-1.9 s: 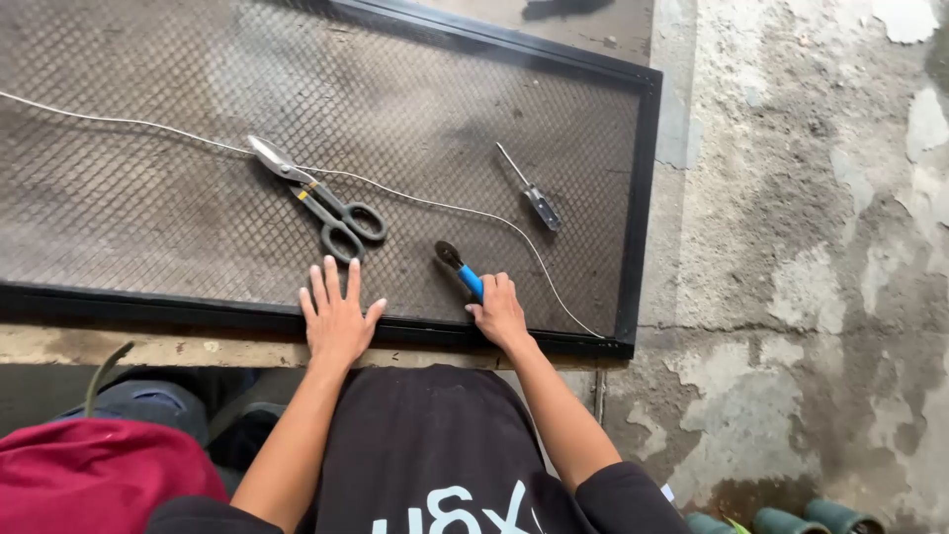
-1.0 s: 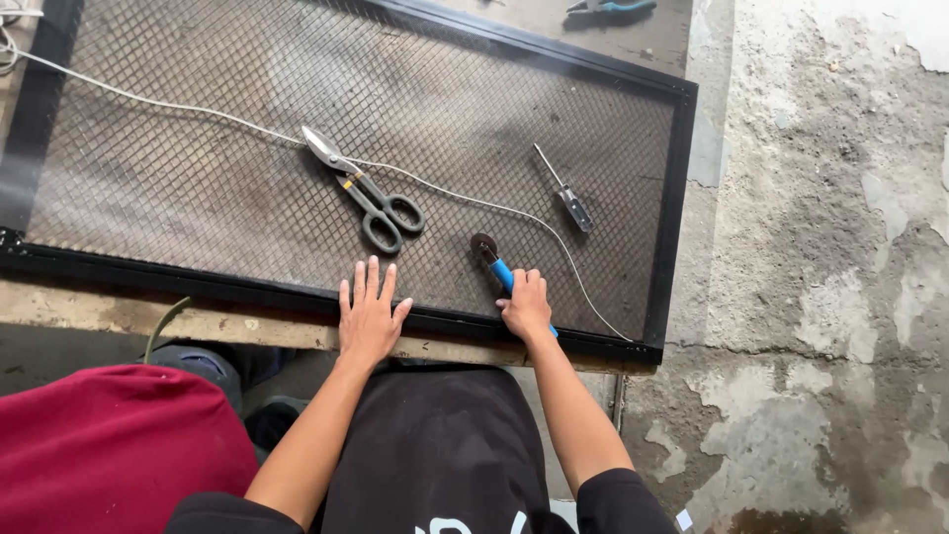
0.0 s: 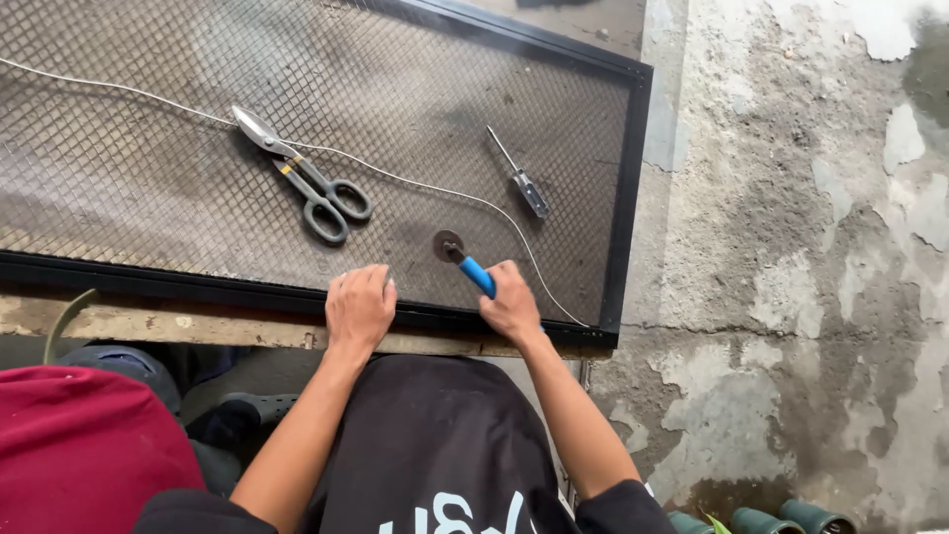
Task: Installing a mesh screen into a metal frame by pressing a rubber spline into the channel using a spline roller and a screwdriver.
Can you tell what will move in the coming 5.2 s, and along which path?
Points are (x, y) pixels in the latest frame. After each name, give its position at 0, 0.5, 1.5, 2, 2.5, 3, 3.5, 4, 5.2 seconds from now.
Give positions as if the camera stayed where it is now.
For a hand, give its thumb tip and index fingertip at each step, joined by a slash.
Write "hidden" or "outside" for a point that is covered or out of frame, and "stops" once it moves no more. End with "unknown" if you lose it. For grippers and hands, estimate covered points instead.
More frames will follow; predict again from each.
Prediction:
blue-handled spline roller: (476, 274) (512, 275) (490, 288) (487, 288) stops
gray rubber spline cord: (378, 171) (378, 171) (317, 153) (320, 151) (324, 152) (317, 155) (303, 157) stops
gray-handled tin snips: (300, 171) (300, 171) (300, 171) (300, 171) (300, 171) (300, 171) (300, 171) (304, 176) (378, 159)
left hand: (392, 283)/(386, 269) (437, 297)/(449, 280) (447, 294)/(456, 278) (445, 294)/(454, 279) (441, 296)/(453, 280) (445, 291)/(450, 277) (398, 284)/(394, 284) (366, 244)/(360, 207) (412, 198)/(409, 195)
right hand: (483, 298)/(485, 280) (516, 294)/(514, 277) (493, 313)/(491, 300) (491, 312)/(490, 298) (490, 313)/(489, 297) (493, 311)/(490, 296) (488, 312)/(485, 292) stops

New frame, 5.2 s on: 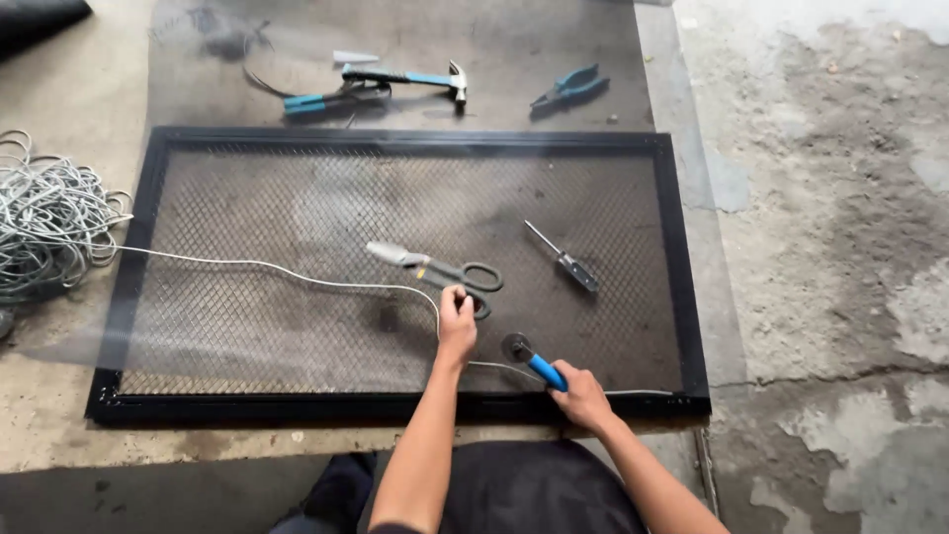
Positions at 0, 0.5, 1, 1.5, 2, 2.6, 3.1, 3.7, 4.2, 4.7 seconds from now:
blue-handled spline roller: (546, 371) (543, 373) (552, 376) (569, 387) (622, 451) (669, 409) (712, 373) (693, 374) (665, 388) (686, 366)
gray rubber spline cord: (378, 286) (378, 286) (340, 286) (324, 283) (300, 303) (332, 316) (395, 372) (400, 375) (400, 375) (421, 367)
gray-handled tin snips: (434, 271) (450, 280) stops
left hand: (468, 299)/(465, 297) (499, 316)/(485, 298) (426, 389)/(415, 376) (404, 381)/(394, 375) (397, 372)/(384, 363) (535, 387)/(534, 374) (541, 374)/(524, 376) (508, 385)/(492, 379) (521, 354)/(515, 338) (556, 386)/(557, 375)
right hand: (552, 394)/(549, 377) (551, 394)/(548, 377) (553, 395)/(552, 378) (569, 408)/(570, 389) (608, 463)/(615, 451) (665, 423)/(673, 392) (734, 391)/(706, 361) (708, 390)/(697, 369) (667, 404)/(656, 379) (697, 378)/(667, 353)

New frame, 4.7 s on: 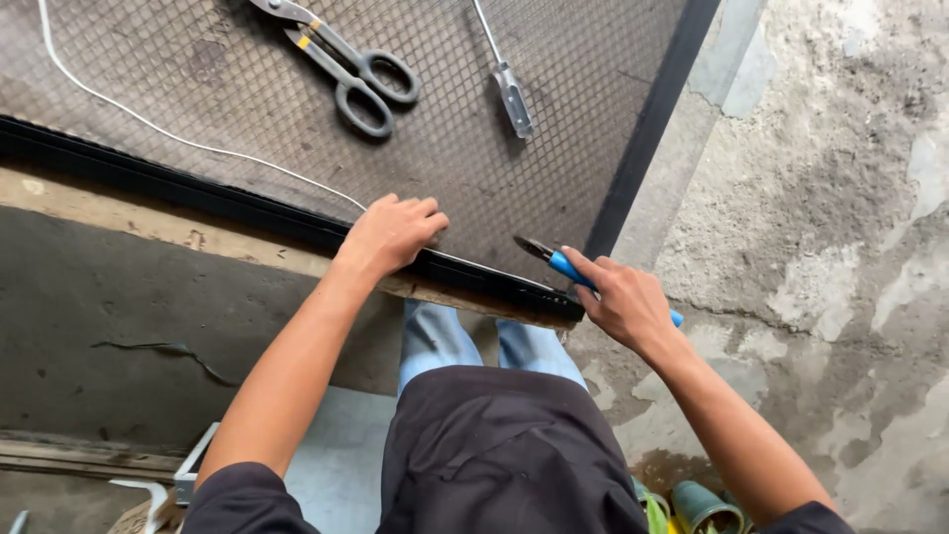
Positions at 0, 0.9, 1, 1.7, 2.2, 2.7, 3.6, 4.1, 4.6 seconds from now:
blue-handled spline roller: (578, 273) (606, 294) (607, 296) (612, 301) (609, 297) (606, 297) (615, 302) (592, 296) (578, 289)
gray rubber spline cord: (222, 151) (393, 227) (393, 227) (418, 244) (441, 231) (388, 228) (390, 233) (389, 238) (386, 239)
left hand: (429, 239)/(433, 227) (530, 222)/(536, 182) (528, 227)/(532, 186) (524, 287)/(519, 280) (525, 256)/(520, 251) (470, 264)/(458, 262) (465, 256)/(454, 255) stops
right hand: (582, 290)/(565, 250) (617, 307)/(588, 278) (617, 307)/(588, 280) (622, 312)/(590, 287) (618, 306)/(589, 279) (608, 305)/(582, 281) (612, 304)/(586, 283) (604, 297)/(562, 277) (588, 290)/(545, 270)

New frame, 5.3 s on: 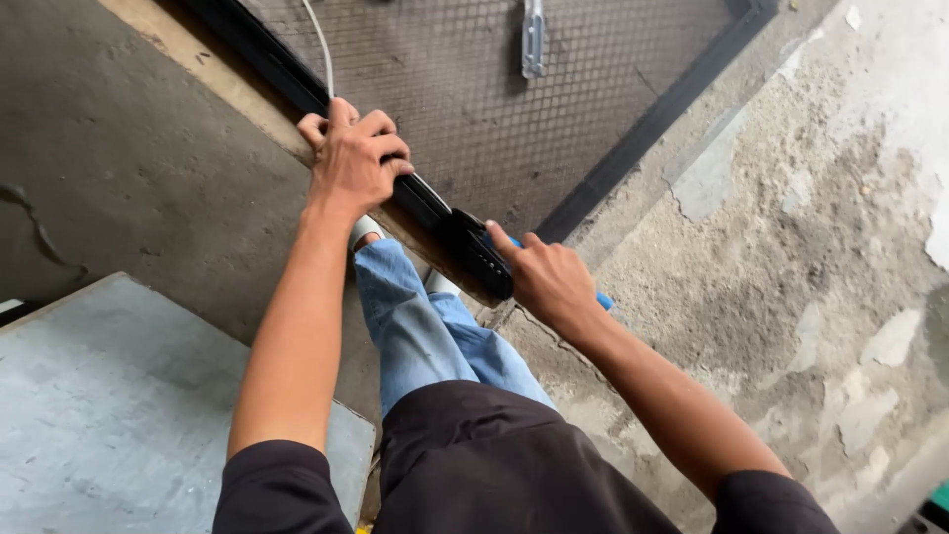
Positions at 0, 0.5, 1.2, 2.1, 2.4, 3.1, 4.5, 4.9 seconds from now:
blue-handled spline roller: (519, 252) (519, 249) (496, 225) (498, 226) (479, 207) (506, 236) (536, 267) (525, 267)
gray rubber spline cord: (331, 86) (315, 54) (310, 56) (301, 58) (299, 54) (300, 55) (292, 33) outside
left hand: (413, 157)/(402, 164) (395, 146)/(383, 139) (397, 133)/(378, 139) (393, 128)/(378, 133) (392, 127)/(376, 134) (391, 130)/(378, 137) (382, 145)/(370, 143) (360, 23)/(372, 8)
right hand: (528, 263)/(493, 221) (530, 255)/(493, 216) (503, 238)/(470, 199) (499, 241)/(469, 200) (483, 225)/(448, 178) (512, 255)/(478, 212) (536, 288)/(505, 250) (524, 280)/(501, 251)

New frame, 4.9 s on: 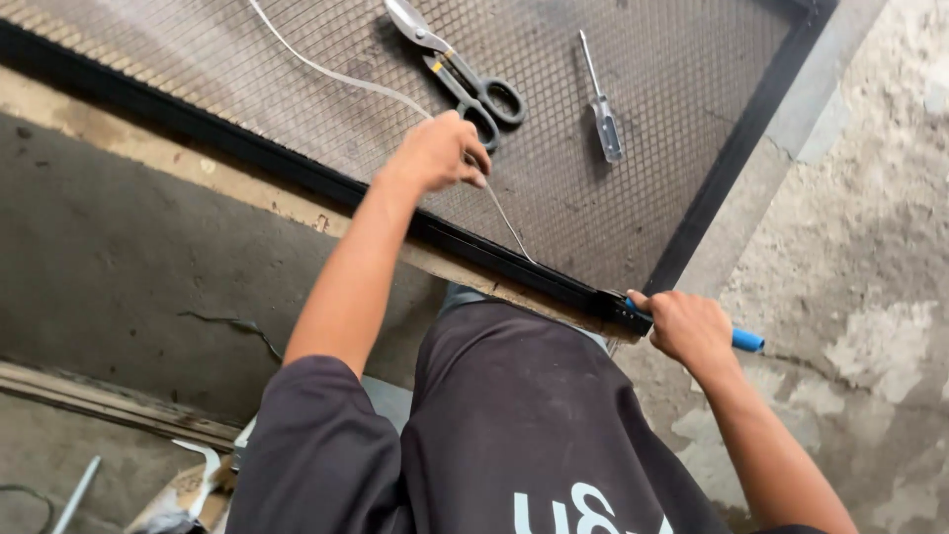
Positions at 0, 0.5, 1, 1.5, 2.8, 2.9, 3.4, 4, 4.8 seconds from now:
blue-handled spline roller: (663, 317) (615, 290) (585, 269) (580, 261) (588, 273) (605, 278) (633, 292) (518, 233) (476, 219)
gray rubber spline cord: (408, 101) (365, 140) (341, 167) (347, 157) (334, 173) (334, 171) (331, 170) (323, 142) (333, 151)
left hand: (487, 183)/(493, 172) (422, 205)/(413, 206) (416, 197)/(414, 202) (420, 194)/(412, 192) (394, 196)/(400, 204) (393, 197)/(401, 204) (404, 189)/(401, 199) (396, 183)/(392, 189) (394, 185)/(386, 191)
right hand: (666, 330)/(637, 306) (621, 302)/(587, 273) (585, 280)/(557, 252) (592, 269)/(549, 247) (600, 284)/(552, 255) (616, 287)/(570, 259) (640, 308)/(600, 276) (522, 246)/(487, 221) (481, 230)/(440, 201)

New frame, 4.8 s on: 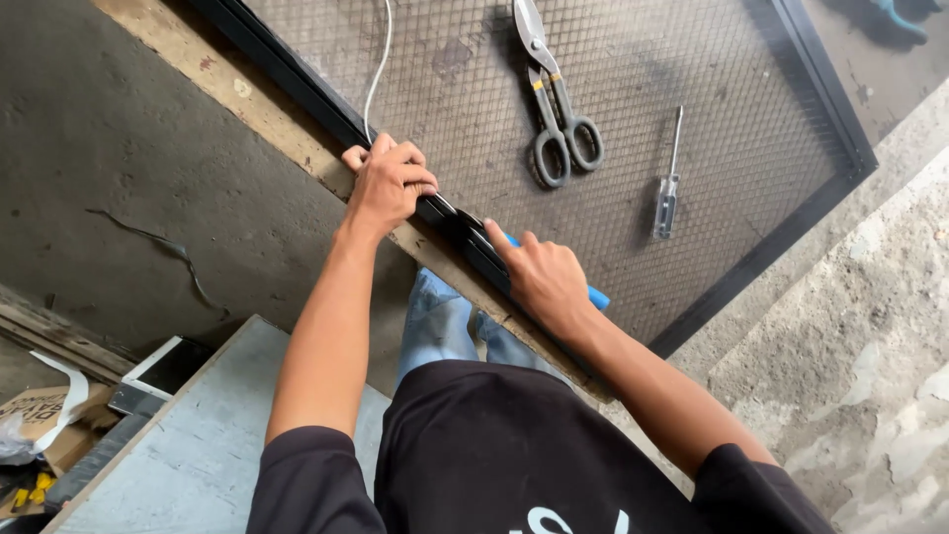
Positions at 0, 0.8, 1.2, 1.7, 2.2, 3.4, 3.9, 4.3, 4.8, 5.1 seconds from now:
blue-handled spline roller: (522, 254) (537, 277) (598, 357) (607, 387) (551, 296) (422, 182) (441, 187) (478, 206) (491, 224) (476, 206)
gray rubber spline cord: (368, 111) (366, 96) (385, 52) (510, 69) (509, 6) (534, 52) stops
left hand: (444, 186)/(433, 188) (439, 189)/(430, 190) (443, 188)/(441, 177) (610, 237)/(602, 238) (528, 148)/(529, 149) outside outside (414, 108)/(454, 80) stops
right hand: (523, 267)/(490, 222) (536, 301)/(512, 251) (596, 374)/(582, 329) (606, 406)/(605, 357) (538, 308)/(559, 263) (416, 200)/(409, 151) (437, 200)/(420, 157) (480, 225)/(464, 176) (486, 232)/(466, 194) (483, 217)/(447, 177)

